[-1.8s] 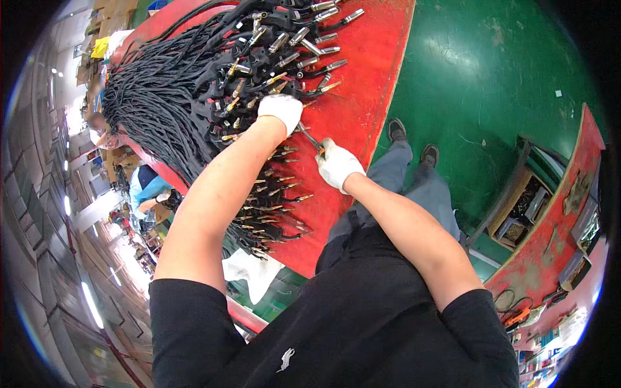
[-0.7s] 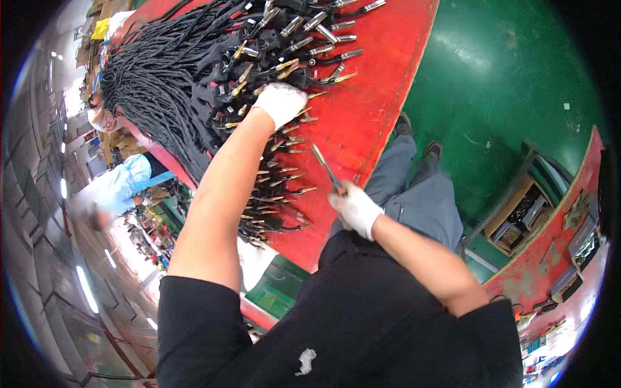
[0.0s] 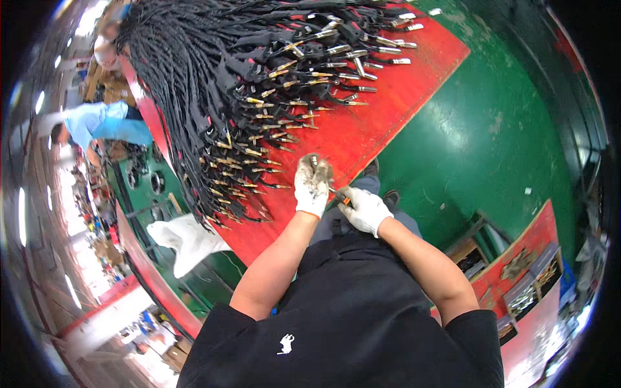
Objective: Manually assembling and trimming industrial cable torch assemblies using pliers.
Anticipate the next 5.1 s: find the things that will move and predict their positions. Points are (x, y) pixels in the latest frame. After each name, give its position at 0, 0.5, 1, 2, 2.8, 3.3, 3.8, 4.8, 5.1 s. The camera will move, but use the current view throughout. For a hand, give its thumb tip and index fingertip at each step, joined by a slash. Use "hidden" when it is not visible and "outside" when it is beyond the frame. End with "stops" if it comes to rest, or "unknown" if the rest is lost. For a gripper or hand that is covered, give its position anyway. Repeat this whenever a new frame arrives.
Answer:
orange-handled pliers: (343, 198) (339, 121) (337, 121) (333, 131) (340, 134) (400, 152) (410, 150) (426, 105) (419, 96)
silver torch nozzle: hidden hidden hidden hidden (315, 125) (366, 141) (368, 129) (373, 109) (361, 162)
left hand: (325, 162)/(321, 155) (326, 165)/(326, 174) (332, 165)/(332, 177) (309, 155)/(314, 157) (312, 129)/(306, 132) (312, 142)/(324, 144) (347, 129)/(344, 125) (371, 117)/(366, 118) (371, 158)/(375, 159)
right hand: (344, 203)/(344, 190) (344, 129)/(350, 126) (339, 125)/(345, 124) (340, 140)/(344, 136) (350, 142)/(353, 137) (406, 161)/(405, 155) (418, 159)/(415, 151) (431, 115)/(430, 114) (422, 105)/(422, 104)

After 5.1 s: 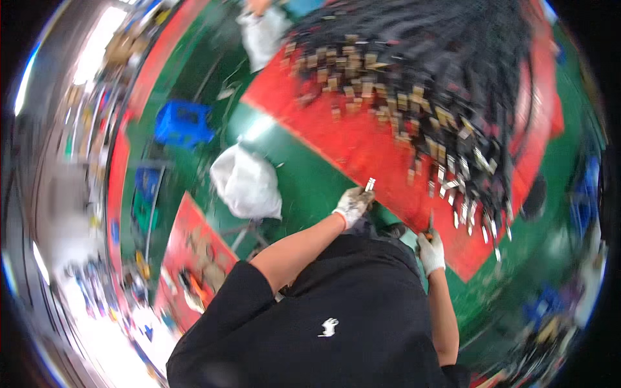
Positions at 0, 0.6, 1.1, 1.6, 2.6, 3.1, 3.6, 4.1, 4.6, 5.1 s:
orange-handled pliers: (430, 232) (411, 201) (402, 218) (379, 225) (337, 212) (342, 217) (345, 216) (333, 211) (361, 200) (431, 221)
white woven sack: (246, 183) (246, 183) (246, 183) (246, 183) (253, 185) (261, 194) (273, 192) (258, 184) (264, 176) (264, 176)
silver torch nozzle: (370, 184) (200, 187) hidden hidden hidden hidden hidden hidden hidden hidden
left hand: (374, 193)/(374, 196) (187, 189)/(196, 187) (290, 237)/(292, 241) (267, 220)/(260, 219) (275, 217)/(278, 213) (283, 224)/(276, 226) (292, 190)/(289, 186) (293, 191)/(288, 182) (283, 173)/(279, 165) (396, 166)/(398, 164)
right hand: (423, 235)/(424, 235) (408, 208)/(410, 206) (398, 225)/(400, 222) (376, 231)/(380, 229) (330, 219)/(337, 219) (338, 223)/(344, 221) (338, 223)/(342, 224) (327, 217)/(332, 216) (354, 207)/(361, 204) (425, 229)/(425, 225)

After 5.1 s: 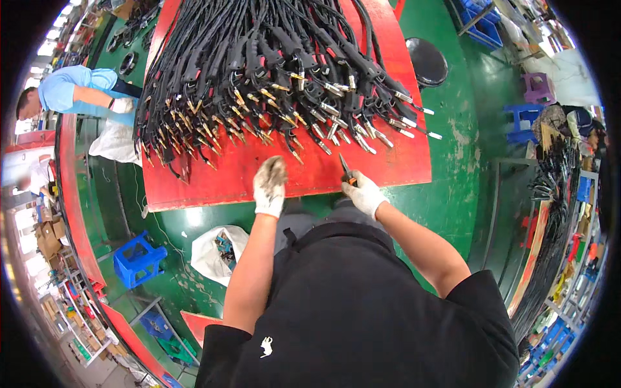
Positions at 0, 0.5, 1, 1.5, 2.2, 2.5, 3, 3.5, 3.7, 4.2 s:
orange-handled pliers: (348, 175) (377, 174) (376, 174) (372, 166) (388, 200) (352, 193) (367, 114) (360, 111) (357, 109) (353, 113)
silver torch nozzle: hidden (360, 143) (356, 142) (354, 143) (365, 173) (322, 171) (295, 151) (294, 145) hidden hidden
left hand: (280, 164)/(282, 159) (352, 123)/(358, 131) (348, 122)/(353, 128) (343, 121)/(352, 128) (336, 140)/(347, 151) (323, 151)/(324, 152) (291, 134)/(299, 135) (290, 123)/(297, 124) (303, 107)/(309, 108) (316, 80)/(316, 92)
right hand: (347, 186)/(349, 181) (377, 187)/(381, 180) (379, 186)/(380, 179) (374, 179)/(375, 176) (388, 213)/(383, 206) (357, 203)/(356, 194) (367, 127)/(369, 121) (364, 121)/(366, 117) (360, 121)/(362, 115) (352, 122)/(352, 120)

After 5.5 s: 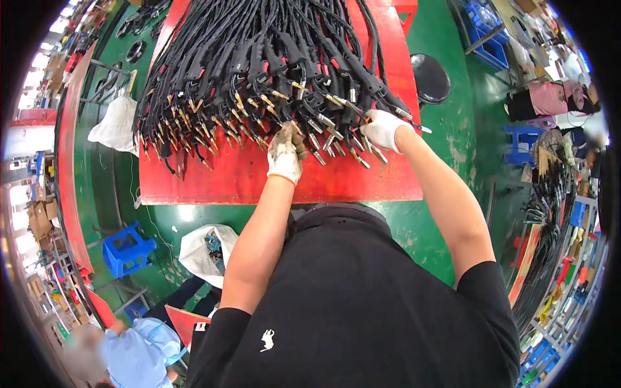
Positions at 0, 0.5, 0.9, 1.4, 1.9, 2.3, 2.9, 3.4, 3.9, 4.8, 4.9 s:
orange-handled pliers: (365, 116) (362, 119) (363, 125) (381, 164) (347, 178) (349, 144) (357, 140) (351, 138) (339, 134) (358, 172) (341, 173)
silver torch nozzle: (342, 101) (339, 103) (343, 107) (359, 141) (326, 155) hidden hidden hidden hidden hidden hidden
silver torch nozzle: hidden hidden hidden hidden hidden (325, 121) (325, 121) (323, 121) (317, 116) (336, 145) (321, 150)
left hand: (289, 122)/(295, 134) (321, 102)/(325, 112) (329, 94)/(331, 106) (312, 99)/(308, 108) (322, 135)/(328, 143) (277, 133)/(280, 142) (282, 131)/(287, 136) (290, 131)/(293, 136) (307, 100)/(312, 112) (310, 123)/(321, 139) (314, 132)/(323, 149)
right hand: (366, 130)/(370, 128) (365, 132)/(375, 138) (361, 139)/(368, 142) (383, 173)/(388, 177) (344, 188)/(341, 187) (346, 158)/(349, 155) (362, 152)/(362, 148) (357, 147)/(356, 143) (340, 149)/(340, 146) (355, 186)/(355, 184) (341, 188)/(342, 184)

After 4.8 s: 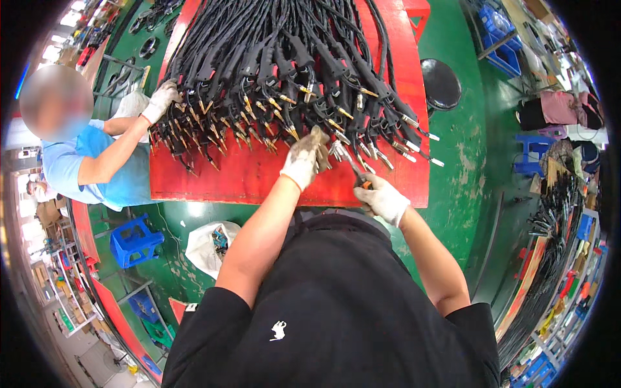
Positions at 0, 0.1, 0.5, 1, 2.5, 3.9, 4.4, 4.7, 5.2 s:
orange-handled pliers: (361, 178) (345, 179) (323, 133) (315, 123) (316, 112) (294, 193) (293, 185) (326, 179) (334, 177)
silver torch nozzle: (341, 150) (326, 155) hidden hidden hidden hidden hidden hidden hidden
left hand: (316, 128)/(327, 144) (319, 137)/(328, 154) (260, 143)/(265, 153) (249, 152)/(252, 162) (311, 66)/(303, 68) (246, 179)/(260, 177) (202, 255)/(208, 248) (213, 256)/(218, 249) (255, 171)/(252, 167)
right hand: (357, 192)/(358, 190) (344, 193)/(346, 189) (315, 144)/(316, 142) (306, 129)/(308, 127) (314, 121)/(321, 120) (296, 206)/(298, 199) (304, 191)/(307, 187) (315, 192)/(319, 185) (329, 188)/(334, 186)

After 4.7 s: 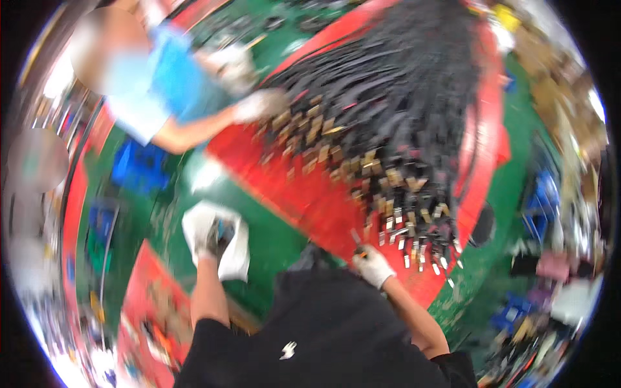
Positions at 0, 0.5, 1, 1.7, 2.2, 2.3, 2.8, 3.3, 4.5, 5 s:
orange-handled pliers: (359, 248) (363, 248) (368, 262) (394, 245) (406, 218) (405, 217) (407, 219) (378, 251) (341, 218) (356, 226)
silver torch nozzle: (425, 200) (425, 200) (425, 200) (425, 200) (425, 199) (424, 199) (422, 197) (380, 229) hidden hidden
left hand: (191, 259)/(197, 254) (297, 209)/(296, 205) (326, 216)/(322, 219) (346, 216)/(344, 218) (343, 213)/(339, 219) (341, 212)/(336, 219) (328, 230)/(324, 230) (359, 220)/(350, 210) (333, 215)/(341, 193) (329, 206)/(329, 182)
right hand: (347, 256)/(349, 250) (357, 256)/(358, 255) (361, 269)/(362, 267) (387, 249)/(387, 248) (397, 220)/(397, 222) (397, 221)/(397, 222) (402, 224)/(400, 226) (372, 255)/(371, 253) (340, 208)/(339, 213) (355, 212)/(354, 218)

